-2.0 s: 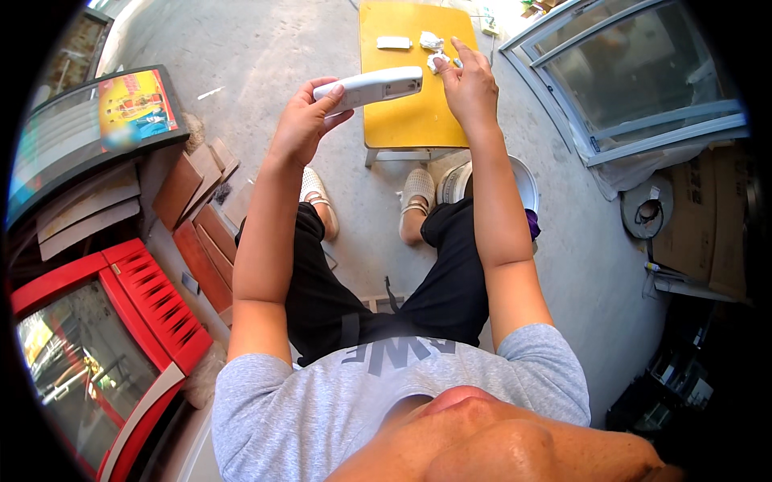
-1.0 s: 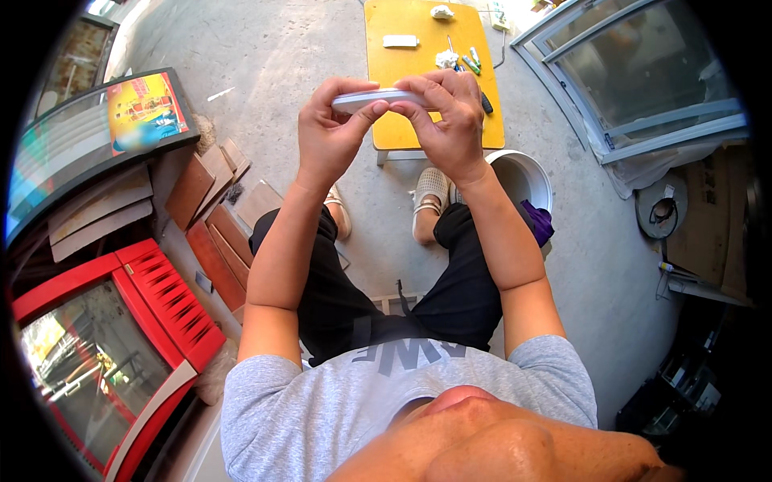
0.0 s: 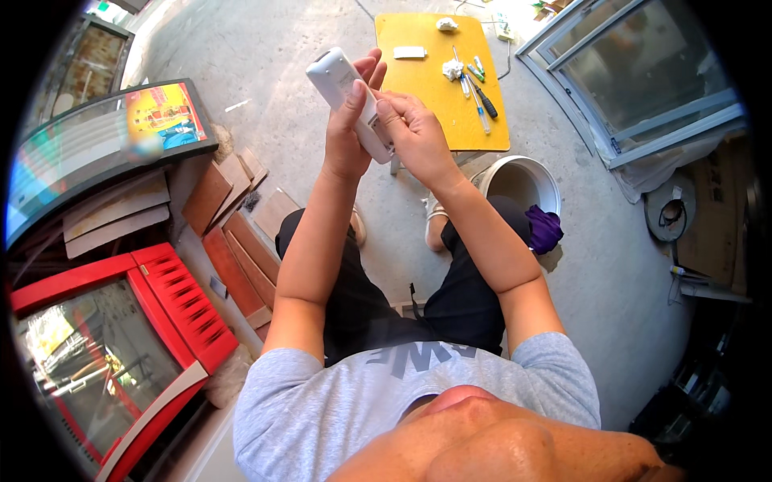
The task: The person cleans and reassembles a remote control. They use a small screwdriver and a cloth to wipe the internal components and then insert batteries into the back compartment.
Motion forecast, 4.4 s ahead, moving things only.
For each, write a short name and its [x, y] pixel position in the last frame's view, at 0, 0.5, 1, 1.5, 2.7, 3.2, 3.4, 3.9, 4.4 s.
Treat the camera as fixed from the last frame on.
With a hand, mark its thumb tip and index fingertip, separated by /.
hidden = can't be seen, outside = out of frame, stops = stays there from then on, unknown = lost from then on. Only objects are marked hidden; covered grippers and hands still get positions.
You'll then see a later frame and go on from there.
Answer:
white remote control: [352, 104] [363, 121] [341, 111] [337, 109] [361, 94] [380, 102] [383, 106] [393, 102] [393, 111]
left hand: [360, 82]/[367, 58] [340, 96]/[384, 70] [305, 72]/[353, 50] [276, 89]/[331, 57] [312, 77]/[310, 65] [360, 98]/[338, 84] [370, 102]/[347, 85] [385, 115]/[375, 92] [390, 123]/[377, 102]
right hand: [379, 103]/[369, 92] [398, 15]/outside outside [410, 57]/[416, 30] [389, 112]/[395, 92] [390, 115]/[395, 98] [393, 116]/[398, 98] [400, 115]/[407, 90] [400, 121]/[405, 100]

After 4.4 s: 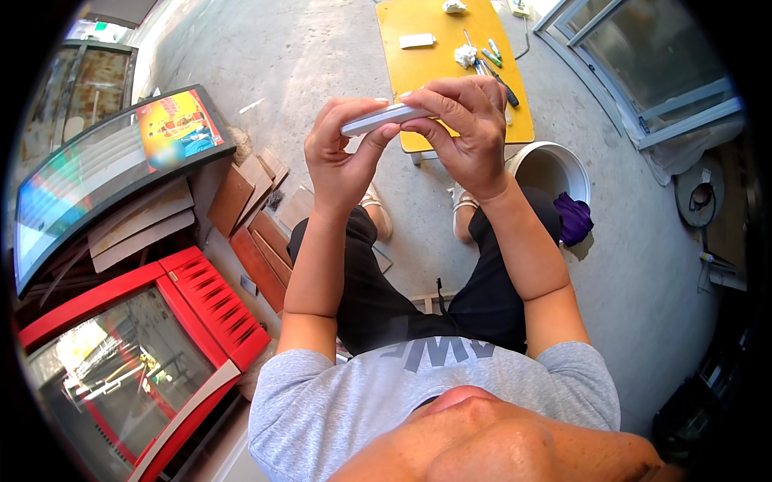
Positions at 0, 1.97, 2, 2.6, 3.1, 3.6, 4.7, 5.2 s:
white remote control: [398, 114] [362, 119] [357, 125] [381, 158] [390, 154] [376, 145] [375, 99] [394, 104]
left hand: [397, 127]/[380, 106] [276, 97]/[331, 60] [273, 98]/[327, 60] [324, 85]/[386, 52] [344, 79]/[411, 63] [322, 80]/[382, 48] [341, 81]/[339, 68] [375, 97]/[363, 83]
right hand: [408, 124]/[409, 102] [395, 124]/[388, 129] [388, 131]/[383, 138] [394, 48]/outside outside [439, 33]/outside [395, 119]/[395, 93] [401, 109]/[403, 99]

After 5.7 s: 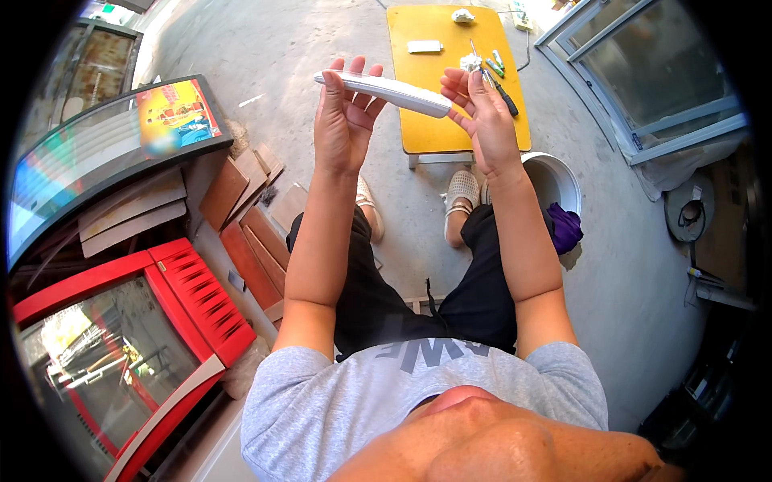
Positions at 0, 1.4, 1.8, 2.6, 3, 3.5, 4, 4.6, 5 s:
white remote control: [386, 92] [353, 93] [336, 76] [361, 63] [342, 77] [360, 78] [372, 87] [367, 83] [354, 84]
green and white battery: [495, 67] [495, 67] [495, 67] [496, 59] [497, 56] [508, 52] [492, 49] [443, 42] [401, 80]
left hand: [320, 76]/[344, 63] [354, 75]/[361, 73] [346, 61]/[341, 58] [325, 43]/[366, 43] [317, 49]/[350, 61] [330, 62]/[377, 54] [339, 68]/[387, 60] [330, 62]/[383, 51] [384, 74]/[370, 54]
right hand: [482, 70]/[449, 73] [435, 81]/[437, 73] [520, 43]/[516, 40] [498, 71]/[502, 69] [495, 64]/[504, 56] [508, 53]/[507, 41] [493, 44]/[483, 41] [454, 43]/[441, 30] [404, 83]/[403, 72]

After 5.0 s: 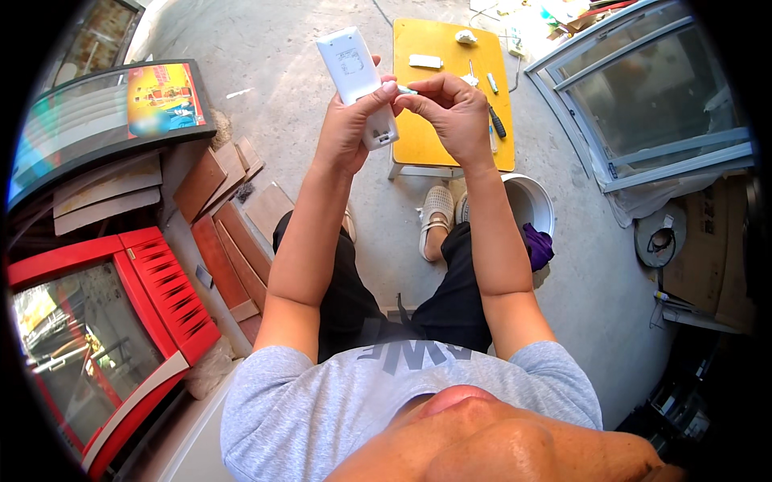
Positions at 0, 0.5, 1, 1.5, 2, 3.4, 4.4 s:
green and white battery: [408, 90] [399, 91] [466, 68] [377, 120] [374, 127] [377, 113] [377, 117]
green and white battery: [492, 83] [492, 83] [492, 83] [492, 83] [492, 83] [492, 83] [425, 89]
left hand: [392, 82]/[376, 61] [383, 89]/[386, 74] [328, 70]/[385, 72] [290, 75]/[368, 61] [309, 76]/[386, 70] [381, 95]/[377, 80] [361, 85]/[382, 76]
right hand: [407, 94]/[407, 83] [423, 81]/[411, 72] [470, 68]/[450, 61] [397, 118]/[389, 103] [382, 121]/[381, 105] [515, 77]/[513, 72] [432, 89]/[426, 74]

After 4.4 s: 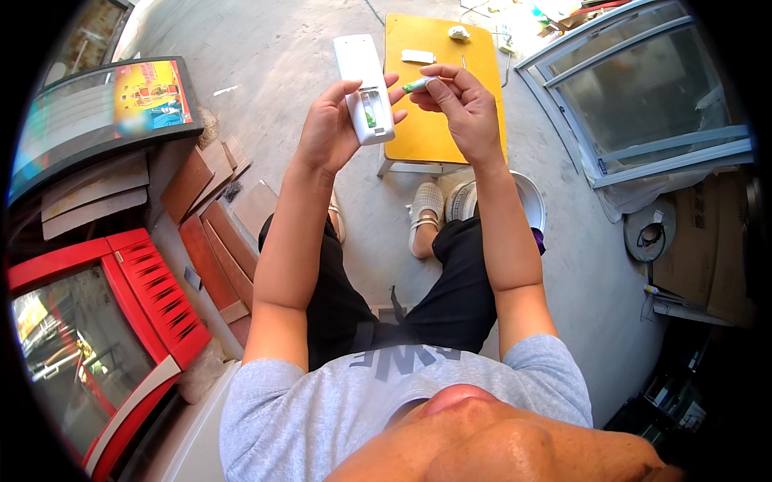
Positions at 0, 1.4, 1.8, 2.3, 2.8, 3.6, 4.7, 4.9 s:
white remote control: [364, 89] [362, 87] [376, 88] [404, 87] [414, 99] [433, 97] [432, 103] [435, 103]
green and white battery: [369, 112] [374, 114] [385, 119] hidden hidden hidden hidden hidden
green and white battery: [420, 84] [383, 109] [394, 115] hidden hidden hidden hidden hidden
left hand: [354, 79]/[374, 71] [342, 79]/[370, 66] [339, 70]/[388, 62] [397, 123]/[385, 65] [423, 134]/[384, 75] [403, 116]/[423, 123] [414, 125]/[425, 129] [417, 125]/[430, 128]
right hand: [428, 84]/[420, 69] [387, 118]/[387, 101] [404, 96]/[394, 98] [450, 81]/[407, 75] [450, 83]/[418, 77] [467, 76]/[440, 71] [465, 76]/[428, 70] [468, 77]/[425, 69]

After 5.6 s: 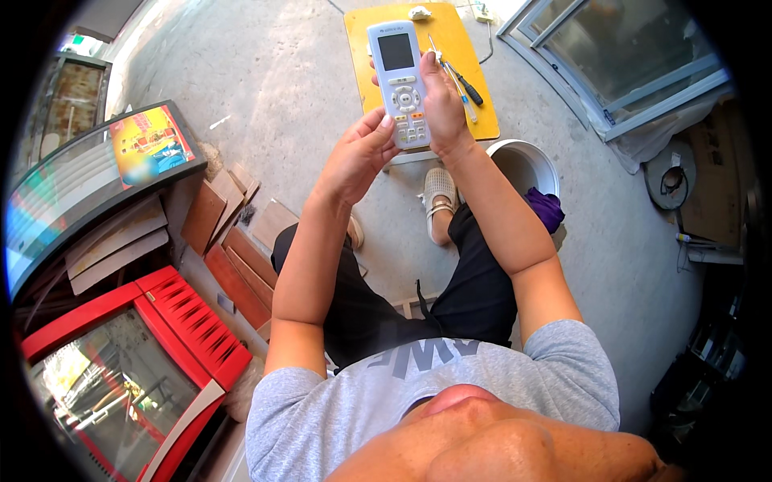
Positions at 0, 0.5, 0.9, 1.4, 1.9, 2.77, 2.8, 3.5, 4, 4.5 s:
white remote control: [401, 86] [398, 87] [398, 90] [397, 91] [395, 91] [377, 96] [377, 96] [365, 94] stops
left hand: [388, 113]/[406, 106] [386, 115]/[401, 107] [387, 117]/[403, 111] [389, 118]/[404, 110] [384, 114]/[399, 106] [356, 101]/[382, 95] [357, 101]/[382, 96] [346, 99]/[373, 93] stops
right hand: [434, 53]/[387, 53] [429, 53]/[384, 53] [424, 58]/[386, 60] [426, 60]/[387, 64] [423, 59]/[382, 63] [378, 94]/[368, 79] [377, 94]/[368, 79] [380, 101]/[363, 70] stops

